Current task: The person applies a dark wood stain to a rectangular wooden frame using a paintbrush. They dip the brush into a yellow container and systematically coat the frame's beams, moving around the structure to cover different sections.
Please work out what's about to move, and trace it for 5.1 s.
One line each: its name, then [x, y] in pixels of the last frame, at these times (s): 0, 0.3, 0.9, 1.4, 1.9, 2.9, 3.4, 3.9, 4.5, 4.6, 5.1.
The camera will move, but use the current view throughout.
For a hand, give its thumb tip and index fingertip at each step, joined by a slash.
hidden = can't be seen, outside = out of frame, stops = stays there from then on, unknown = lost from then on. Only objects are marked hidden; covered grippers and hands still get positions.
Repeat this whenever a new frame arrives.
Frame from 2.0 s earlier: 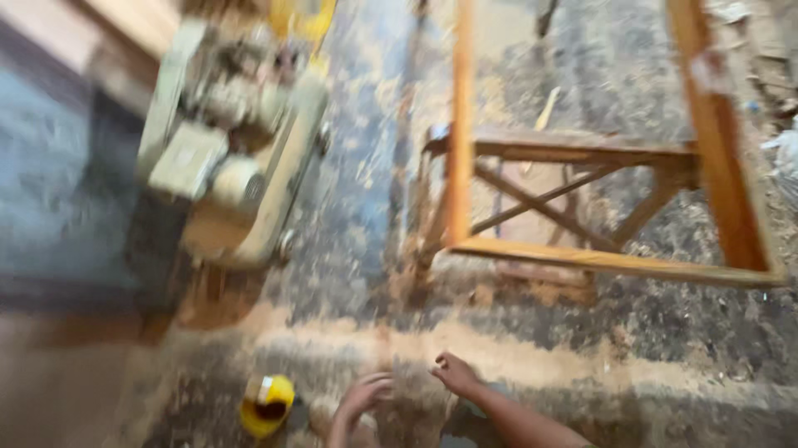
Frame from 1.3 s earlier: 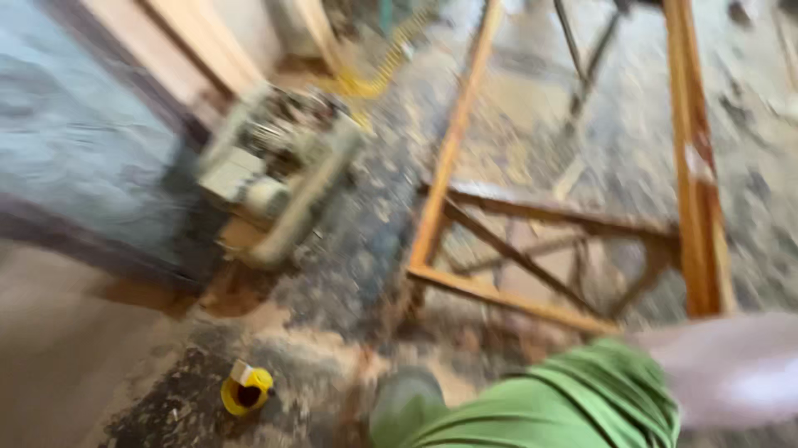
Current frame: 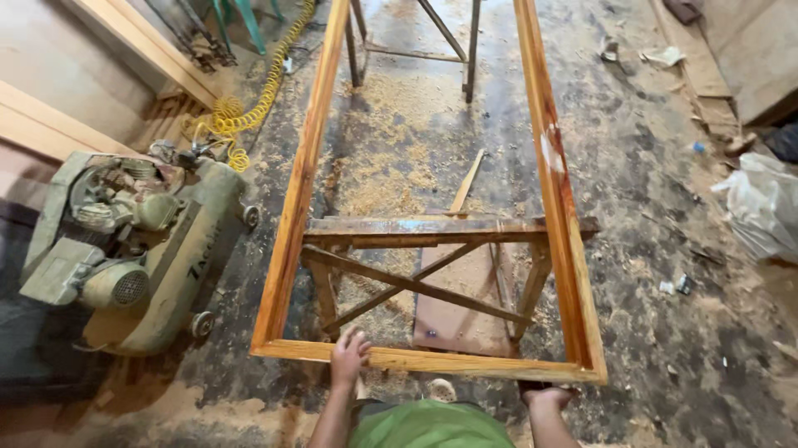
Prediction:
rectangular wooden frame: [430, 362] [432, 357] [436, 358] [434, 358] [431, 358] [440, 359] [612, 361] [452, 351] [203, 334] [212, 329] [370, 351]
left hand: [361, 330]/[359, 320] [307, 340]/[291, 334] [261, 346]/[276, 352] [267, 342]/[287, 342] [252, 352]/[289, 343] [254, 338]/[277, 327] [393, 338]/[404, 337] [461, 339]/[447, 249] outside/[18, 289] outside/[37, 284] [226, 360]/[262, 319]
right hand: [579, 363]/[552, 352] [584, 366]/[557, 353] [623, 382]/[597, 371] [632, 378]/[600, 361] [625, 375]/[596, 354] [647, 377]/[622, 344] unknown

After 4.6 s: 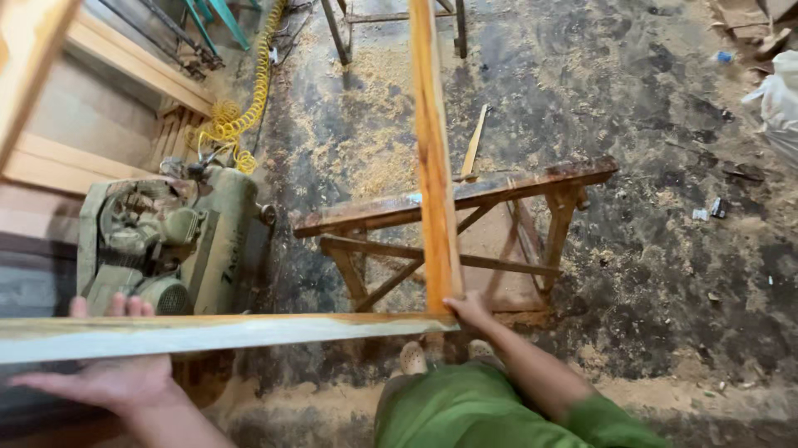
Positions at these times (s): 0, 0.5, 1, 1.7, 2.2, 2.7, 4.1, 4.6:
rectangular wooden frame: [249, 331] [400, 330] [433, 335] [437, 325] [456, 330] stops
left hand: [31, 391]/[86, 314] [268, 358]/[293, 315] [320, 358]/[341, 323] [335, 379]/[354, 366] [314, 438]/[325, 429] outside outside outside
right hand: [444, 300]/[454, 305] [562, 284]/[586, 290] [592, 287]/[620, 289] [449, 309]/[454, 287] [347, 397]/[346, 371] outside outside outside

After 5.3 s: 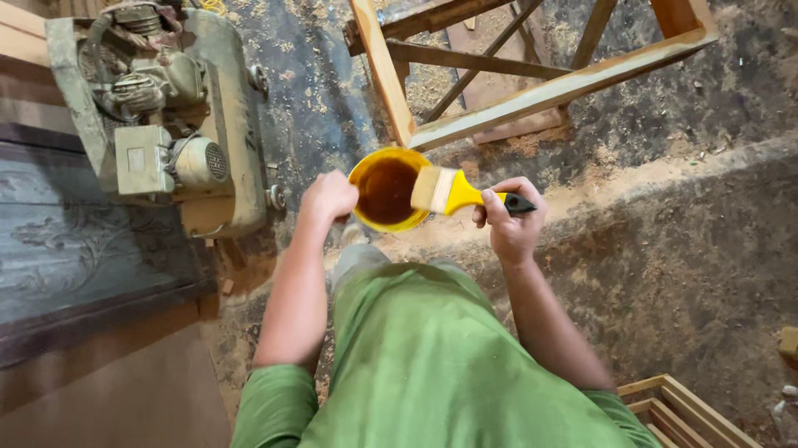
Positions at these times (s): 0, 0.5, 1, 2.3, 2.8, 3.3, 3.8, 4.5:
yellow stain container: [390, 189] [396, 110] [391, 101] [384, 81] [397, 93] [354, 123] [348, 137] [384, 114]
yellow-handled paintbrush: [464, 193] [417, 114] [414, 94] [422, 90] [453, 79] [442, 129] [446, 125] [469, 125]
left hand: [345, 190]/[345, 198] [355, 113]/[352, 118] [363, 96]/[359, 91] [366, 92]/[357, 61] [366, 103]/[358, 90] [324, 149]/[334, 134] [316, 163]/[328, 148] [350, 134]/[361, 123]
right hand: [490, 191]/[493, 194] [428, 108]/[432, 113] [431, 85]/[432, 91] [429, 85]/[431, 86] [468, 75]/[471, 77] [458, 118]/[461, 117] [461, 123]/[465, 123] [490, 116]/[492, 118]

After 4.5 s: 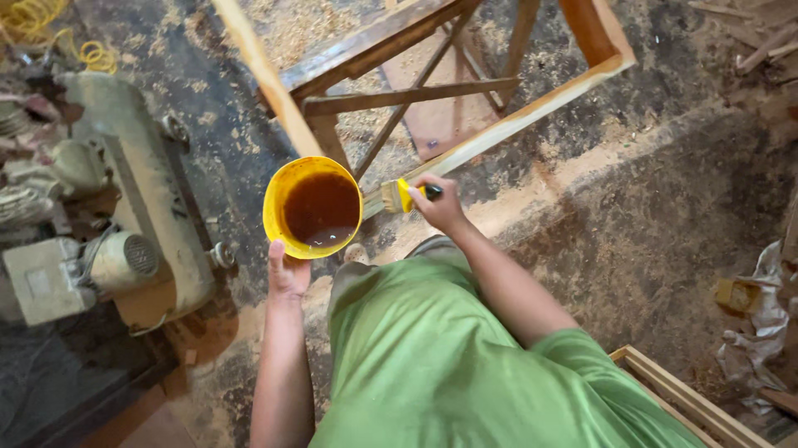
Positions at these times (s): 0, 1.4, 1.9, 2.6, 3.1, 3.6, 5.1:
yellow stain container: [313, 208] [427, 156] [429, 143] [516, 101] [519, 113] [462, 167] [249, 221]
yellow-handled paintbrush: [407, 194] [524, 115] [656, 64] [700, 32] [636, 61] [608, 56] [336, 168]
left hand: [279, 243]/[290, 215] [406, 183]/[400, 160] [398, 166]/[403, 150] [499, 124]/[490, 105] [508, 138]/[499, 121] [458, 209]/[445, 182] [224, 259]/[218, 235]
right hand: [426, 183]/[429, 185] [529, 122]/[527, 129] [645, 66]/[645, 74] [691, 29]/[687, 36] [648, 51]/[643, 52] [604, 57]/[608, 55] [337, 156]/[343, 158]

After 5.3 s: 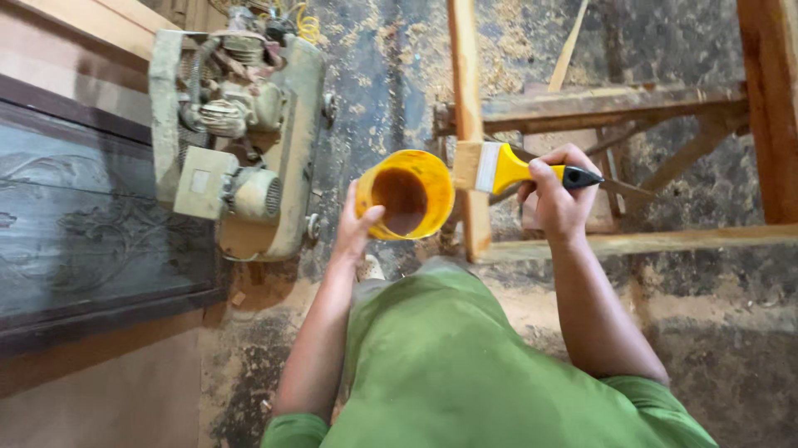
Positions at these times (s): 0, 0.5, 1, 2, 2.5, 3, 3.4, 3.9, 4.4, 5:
yellow stain container: [405, 195] [388, 133] [401, 57] outside [438, 27] [451, 43] [434, 6] outside outside outside
yellow-handled paintbrush: [511, 169] [427, 137] [449, 58] [449, 20] [458, 105] [475, 231] [484, 211] [473, 85] [469, 104] [465, 111]
left hand: [379, 208]/[359, 179] [371, 134]/[355, 100] [380, 44]/[371, 31] outside outside/[446, 5] outside/[450, 28] outside outside outside outside
right hand: [528, 166]/[532, 172] [428, 129]/[435, 135] [457, 57]/[459, 65] [455, 24]/[450, 28] [474, 124]/[467, 127] [485, 246]/[479, 248] [490, 207]/[481, 208] [478, 94]/[475, 98] [475, 99]/[465, 103] [478, 115]/[470, 117]

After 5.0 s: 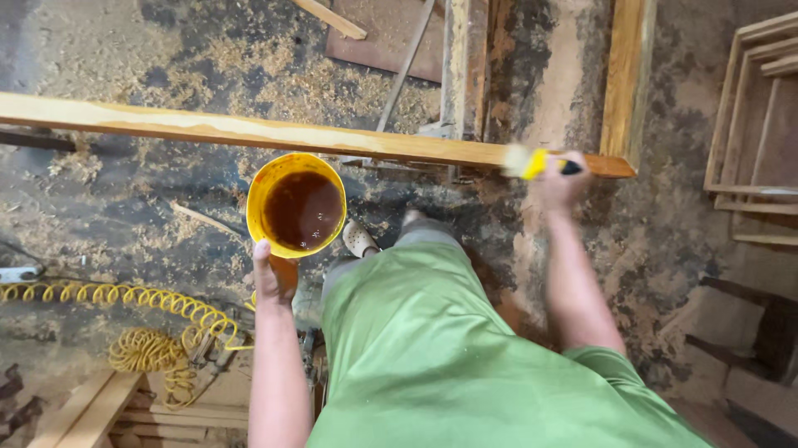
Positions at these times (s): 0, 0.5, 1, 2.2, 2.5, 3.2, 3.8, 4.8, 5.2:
yellow stain container: [297, 205] [303, 195] [366, 163] [171, 185] [156, 166] [169, 173] [189, 139] [63, 142] [25, 129]
yellow-handled paintbrush: [536, 163] [400, 150] [672, 163] [251, 121] [386, 142] [326, 139] [237, 109] [185, 117] [286, 130]
left hand: [266, 243]/[270, 211] [272, 232]/[278, 193] [336, 186]/[336, 154] [127, 222]/[155, 189] [105, 204]/[140, 173] [118, 207]/[145, 175] [150, 165]/[133, 136] [15, 159]/[27, 129] outside
right hand: [550, 152]/[550, 160] [415, 148]/[414, 150] [672, 156]/[676, 164] [258, 115]/[267, 122] [399, 135]/[399, 139] [336, 136]/[336, 136] [250, 99]/[257, 102] [211, 101]/[208, 106] [302, 124]/[305, 129]

